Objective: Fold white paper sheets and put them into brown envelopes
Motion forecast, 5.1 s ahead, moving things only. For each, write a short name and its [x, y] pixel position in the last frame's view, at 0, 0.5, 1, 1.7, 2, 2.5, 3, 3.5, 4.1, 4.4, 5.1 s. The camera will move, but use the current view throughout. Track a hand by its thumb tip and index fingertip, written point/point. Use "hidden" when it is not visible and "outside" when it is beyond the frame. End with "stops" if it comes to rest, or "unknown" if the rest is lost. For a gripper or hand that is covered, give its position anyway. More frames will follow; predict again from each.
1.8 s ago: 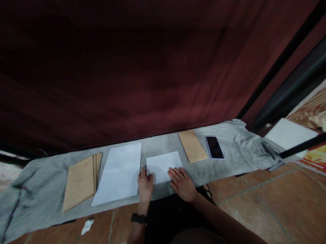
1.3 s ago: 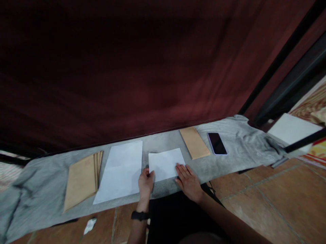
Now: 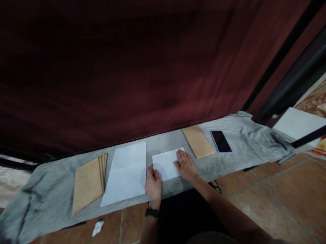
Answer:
left hand: [155, 172]/[152, 167] [178, 165]/[173, 155] [166, 164]/[159, 157] [163, 167]/[157, 158] [163, 166]/[156, 158] unknown
right hand: [175, 163]/[178, 151] [179, 163]/[180, 152] [178, 163]/[180, 152] [166, 165]/[168, 156] [173, 165]/[174, 155] [182, 167]/[184, 156] [188, 169]/[187, 158] [179, 179]/[176, 168] [181, 182]/[177, 171] [184, 180]/[182, 168] [184, 178]/[184, 165]

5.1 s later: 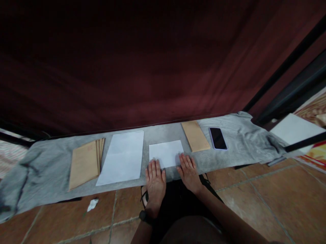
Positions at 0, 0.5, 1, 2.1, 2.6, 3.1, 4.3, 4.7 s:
left hand: [163, 172]/[158, 161] [166, 168]/[167, 156] [164, 165]/[160, 155] [167, 162]/[167, 152] [167, 161]/[164, 151] [163, 161]/[158, 152] [166, 153]/[163, 146] [160, 152]/[154, 146]
right hand: [178, 168]/[180, 157] [170, 164]/[168, 156] [174, 163]/[172, 154] [170, 160]/[167, 153] [170, 159]/[168, 150] [173, 158]/[175, 148] [169, 153]/[167, 147] [171, 151]/[172, 143]

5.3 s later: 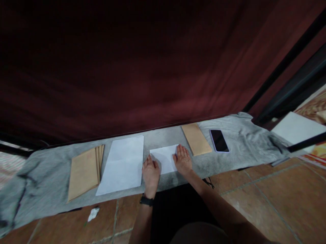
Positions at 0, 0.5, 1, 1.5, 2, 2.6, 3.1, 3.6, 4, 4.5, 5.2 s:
left hand: [154, 162]/[150, 155] [151, 157]/[151, 157] [166, 179]/[170, 174] [160, 185]/[166, 178] [158, 170]/[159, 171] [157, 163]/[156, 164] [156, 158]/[154, 160] [156, 156]/[153, 159] [161, 154]/[159, 151] [165, 159]/[160, 151] [160, 162]/[156, 153]
right hand: [175, 156]/[178, 147] [176, 154]/[178, 145] [184, 169]/[176, 157] [183, 177]/[176, 175] [179, 164]/[178, 159] [177, 157]/[178, 149] [175, 152]/[177, 145] [171, 153]/[171, 146] [168, 159]/[167, 151] [170, 158]/[170, 149] [165, 165]/[163, 157]

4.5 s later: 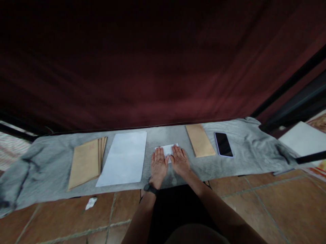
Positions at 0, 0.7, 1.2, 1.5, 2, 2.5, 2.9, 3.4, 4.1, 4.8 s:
left hand: [167, 158]/[162, 149] [161, 160]/[158, 151] [167, 163]/[165, 153] [175, 170]/[174, 159] [168, 171]/[162, 160] [167, 166]/[165, 155] [168, 159]/[167, 151] [162, 159]/[158, 149] [164, 156]/[163, 148] [163, 154]/[162, 146]
right hand: [172, 157]/[173, 148] [166, 163]/[165, 155] [175, 162]/[175, 152] [175, 165]/[171, 157] [178, 167]/[177, 156] [178, 163]/[176, 154] [172, 158]/[170, 151] [177, 156]/[177, 147] [172, 154]/[170, 147] [173, 152]/[172, 145]

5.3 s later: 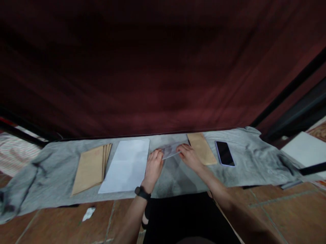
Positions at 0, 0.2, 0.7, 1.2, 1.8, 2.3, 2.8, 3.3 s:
folded white paper sheet: [171, 151] [172, 167] [171, 167] [172, 171] [171, 171] [170, 171] [174, 169] [174, 169]
left hand: [161, 159]/[165, 157] [164, 175]/[170, 168] [171, 176]/[171, 164] [166, 177]/[163, 165] [171, 183]/[171, 170] [176, 190]/[173, 175] [162, 187]/[160, 175] [143, 180]/[137, 175]
right hand: [180, 153]/[175, 153] [185, 170]/[178, 170] [175, 174]/[171, 165] [181, 173]/[180, 162] [182, 174]/[180, 163] [179, 183]/[176, 171] [183, 182]/[181, 169] [182, 181]/[180, 169]

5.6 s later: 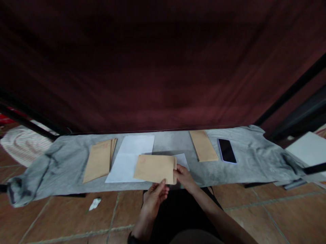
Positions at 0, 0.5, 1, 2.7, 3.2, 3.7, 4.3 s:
brown paper envelope: [155, 169] [160, 171] [162, 173] [166, 178] [167, 179] [158, 177] [153, 178]
left hand: [166, 183]/[164, 189] [167, 186]/[166, 161] [167, 183]/[169, 161] [173, 191]/[178, 167] [172, 188]/[178, 168] [164, 187]/[168, 166] [158, 188]/[160, 166]
right hand: [171, 171]/[168, 171] [177, 174]/[172, 172] [181, 174]/[179, 172] unknown

